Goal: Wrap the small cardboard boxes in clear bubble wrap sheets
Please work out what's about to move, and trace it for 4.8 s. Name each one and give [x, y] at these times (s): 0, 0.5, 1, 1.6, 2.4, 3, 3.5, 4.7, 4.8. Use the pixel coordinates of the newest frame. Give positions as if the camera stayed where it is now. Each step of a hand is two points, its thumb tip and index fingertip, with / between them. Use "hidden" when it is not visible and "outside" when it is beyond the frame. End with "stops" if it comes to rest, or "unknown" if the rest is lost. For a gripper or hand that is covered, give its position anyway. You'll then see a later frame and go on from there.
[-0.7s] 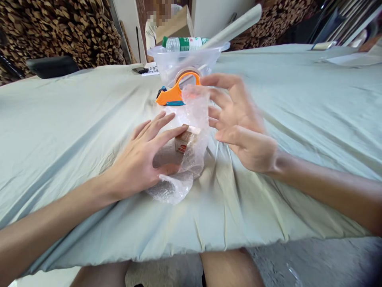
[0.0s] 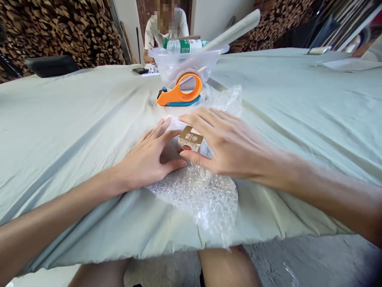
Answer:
clear bubble wrap sheet: [200, 175] [182, 160] [172, 171] [173, 175] [174, 175] [178, 175] [185, 175] [193, 174] [193, 176]
small cardboard box: [190, 140] [214, 118] [221, 114] [224, 111] [223, 115] [222, 113] [220, 113] [190, 134] [188, 138]
right hand: [183, 152]/[177, 127] [210, 121]/[199, 107] [207, 122]/[206, 98] [194, 149]/[181, 135] [217, 112]/[213, 99] [217, 121]/[212, 101] [215, 114]/[220, 98] [189, 140]/[179, 113] [182, 147]/[172, 121]

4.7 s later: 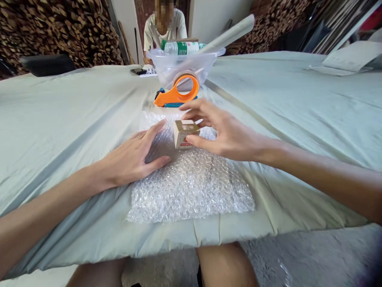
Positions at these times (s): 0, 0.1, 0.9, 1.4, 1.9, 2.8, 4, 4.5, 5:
clear bubble wrap sheet: [190, 174] [189, 176] [189, 172] [190, 167] [195, 174] [194, 168] [184, 165] [185, 171] [180, 163]
small cardboard box: [186, 134] [185, 138] [194, 115] [220, 110] [182, 135] [183, 137] [183, 142] hidden hidden
left hand: [172, 158]/[165, 122] [171, 155]/[164, 120] [162, 157]/[163, 127] [165, 148]/[164, 122] [168, 154]/[163, 125] [161, 125]/[154, 104] [175, 127]/[160, 115] [181, 130]/[178, 122] [171, 157]/[186, 131]
right hand: [186, 140]/[176, 114] [179, 147]/[169, 121] [189, 123]/[184, 102] [209, 113]/[210, 90] [181, 144]/[170, 126] [193, 114]/[195, 99] [180, 136]/[171, 122] [181, 131]/[183, 117] [197, 141]/[187, 129]

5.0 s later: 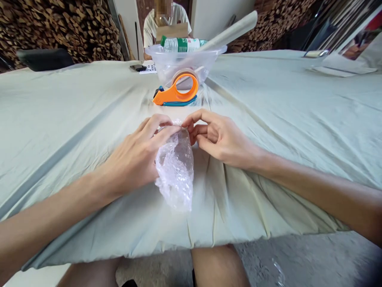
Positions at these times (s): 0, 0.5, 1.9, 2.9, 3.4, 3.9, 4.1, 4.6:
clear bubble wrap sheet: [176, 163] [173, 125] [178, 145] [178, 145] [175, 148] [178, 147] [179, 146] [174, 147]
orange and blue tape dispenser: [176, 91] [176, 91] [176, 91] [176, 91] [176, 91] [176, 91] [176, 91] [174, 82]
left hand: [167, 157]/[183, 132] [181, 128]/[175, 121] [184, 162]/[179, 122] [182, 154]/[181, 139] [178, 153]/[174, 142] [181, 155]/[187, 129] [190, 156]/[191, 130] [110, 81]/[118, 72]
right hand: [194, 142]/[184, 130] [176, 139]/[190, 137] [181, 142]/[180, 133] [253, 56]/[224, 62] [233, 71]/[215, 87] [200, 99]/[199, 76] [186, 90]/[184, 63] [181, 64]/[170, 57]

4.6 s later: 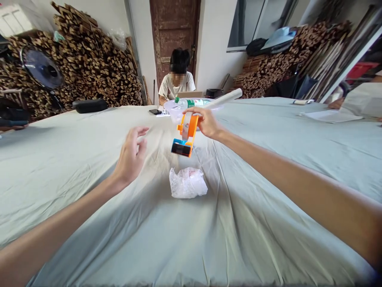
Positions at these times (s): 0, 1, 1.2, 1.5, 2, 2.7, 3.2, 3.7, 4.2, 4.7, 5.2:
orange and blue tape dispenser: [186, 134] [175, 156] [174, 156] [174, 156] [172, 154] [171, 157] [170, 157] [169, 154] [169, 153] [169, 154] [170, 157]
left hand: [145, 137]/[150, 130] [177, 153]/[175, 150] [177, 149]/[179, 147] [173, 151]/[178, 146] [177, 149]/[180, 150] [181, 147]/[179, 149] [183, 147]/[182, 146] [164, 144]/[160, 131] [153, 147]/[160, 136] [149, 148]/[164, 137] [151, 151]/[173, 142]
right hand: [190, 122]/[183, 117] [178, 130]/[178, 131] [199, 142]/[192, 142] [198, 152]/[190, 152] [198, 155]/[190, 154] [188, 155]/[185, 153] [193, 154]/[191, 151] [196, 152]/[197, 155] [199, 150]/[200, 154] [202, 150]/[202, 154] [205, 150]/[205, 155]

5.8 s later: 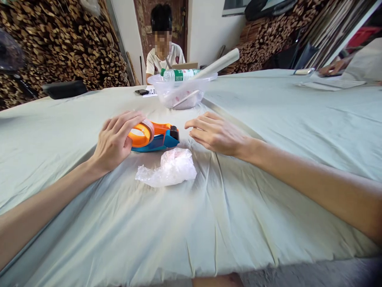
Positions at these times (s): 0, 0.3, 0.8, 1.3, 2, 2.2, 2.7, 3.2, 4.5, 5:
orange and blue tape dispenser: [152, 136] [153, 136] [151, 135] [151, 138] [148, 135] [145, 135] [144, 133] [143, 133] [148, 134] [149, 135]
left hand: [125, 136]/[145, 117] [126, 137]/[148, 119] [135, 132]/[126, 112] [127, 132]/[136, 120] [123, 129]/[134, 119] [116, 126]/[129, 117] [118, 125]/[125, 118] [119, 124]/[124, 118] [120, 127]/[130, 122] [124, 125]/[133, 123]
right hand: [192, 131]/[192, 138] [189, 134]/[190, 137] [196, 125]/[196, 131] [200, 123]/[203, 128] [198, 127]/[199, 131] [194, 130]/[196, 135] [184, 140]/[188, 147] [184, 136]/[188, 143] [176, 144]/[182, 144] [174, 144]/[183, 144]

